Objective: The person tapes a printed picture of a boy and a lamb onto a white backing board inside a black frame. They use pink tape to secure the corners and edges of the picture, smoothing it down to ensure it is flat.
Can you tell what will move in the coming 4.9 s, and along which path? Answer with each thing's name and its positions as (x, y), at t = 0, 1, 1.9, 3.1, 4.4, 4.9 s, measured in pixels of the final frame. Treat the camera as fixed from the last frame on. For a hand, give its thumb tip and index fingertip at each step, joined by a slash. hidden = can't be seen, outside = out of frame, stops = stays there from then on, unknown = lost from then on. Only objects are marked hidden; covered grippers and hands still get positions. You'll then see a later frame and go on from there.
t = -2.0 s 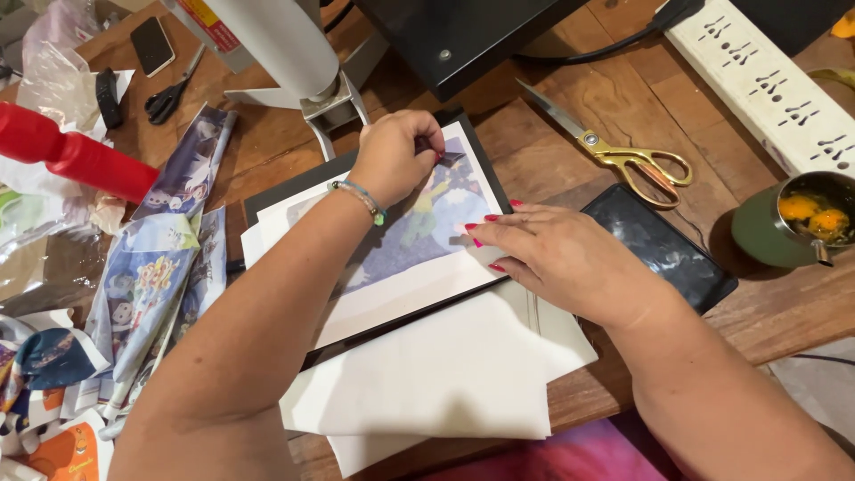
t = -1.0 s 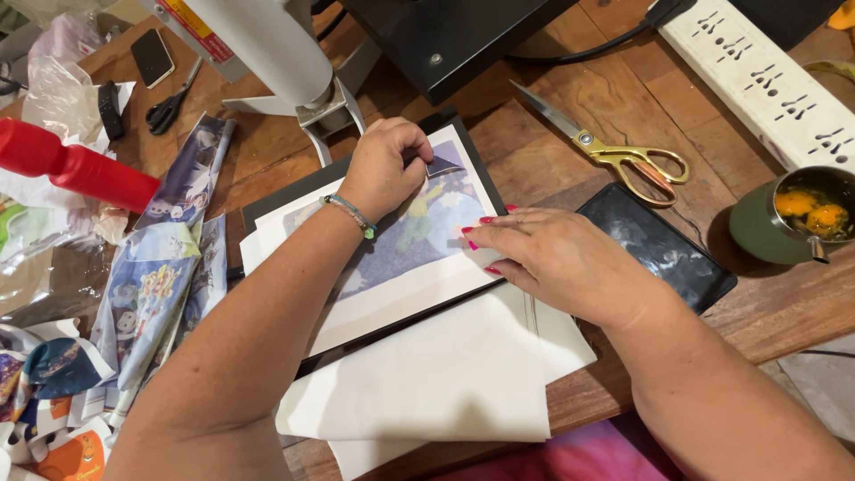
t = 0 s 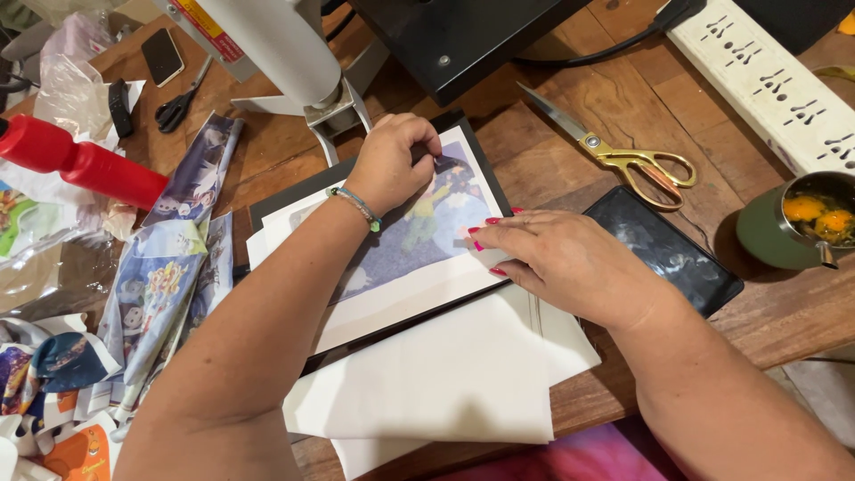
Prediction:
left hand: (431, 159)/(433, 153) (442, 167)/(445, 154) (453, 157)/(445, 162) (451, 159)/(449, 155) (458, 166)/(446, 171) (450, 162)/(447, 148)

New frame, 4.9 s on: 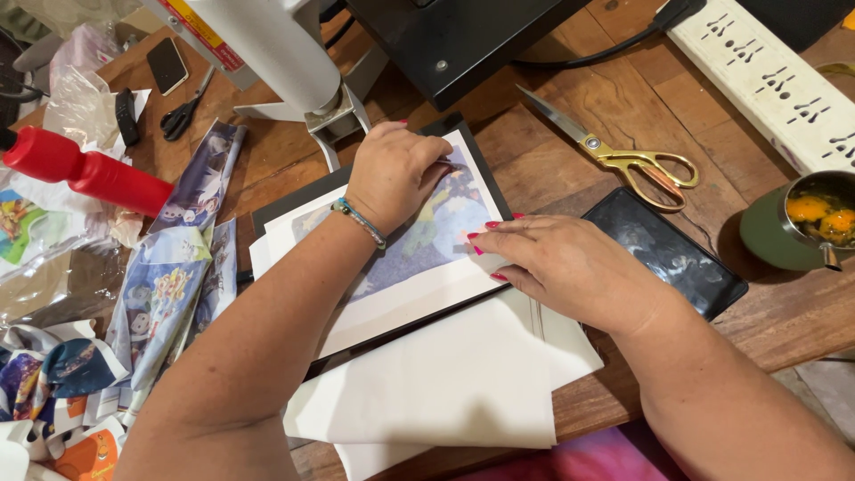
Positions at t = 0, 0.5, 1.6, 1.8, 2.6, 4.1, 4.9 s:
left hand: (449, 166)/(445, 152) (448, 164)/(447, 157) (441, 167)/(443, 162) (440, 167)/(442, 163) (441, 168)/(438, 136) (455, 197)/(454, 162) (461, 198)/(459, 165)
right hand: (497, 270)/(473, 244) (496, 270)/(472, 245) (498, 270)/(474, 245) (497, 270)/(474, 246) (497, 271)/(473, 245) (487, 261)/(464, 226) (469, 138)/(473, 134)

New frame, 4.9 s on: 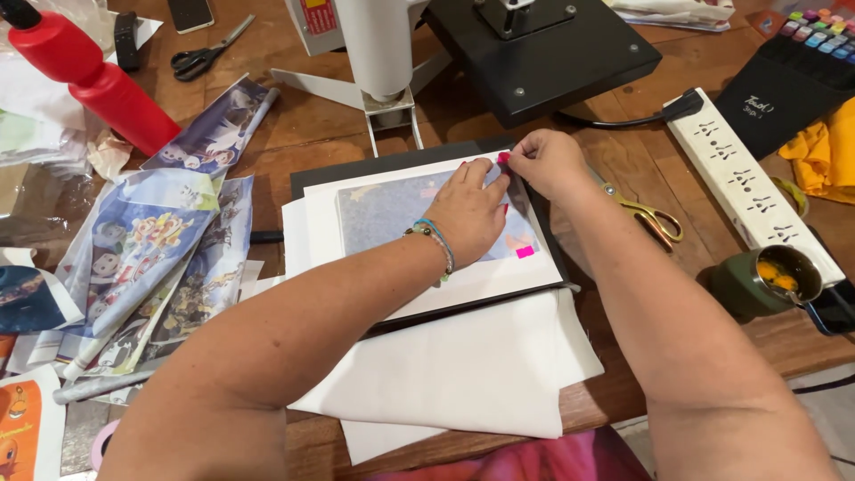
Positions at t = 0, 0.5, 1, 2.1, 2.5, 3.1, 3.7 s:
left hand: (502, 208)/(505, 179) (502, 207)/(506, 178) (502, 208)/(504, 179) (500, 206)/(503, 182) (502, 207)/(504, 180) (504, 202)/(505, 175) (437, 237)/(433, 190)
right hand: (513, 159)/(515, 157) (512, 157)/(519, 155) (514, 154)/(520, 153) (512, 158)/(512, 158) (510, 160)/(519, 153) (515, 166)/(515, 159) (521, 195)/(504, 168)

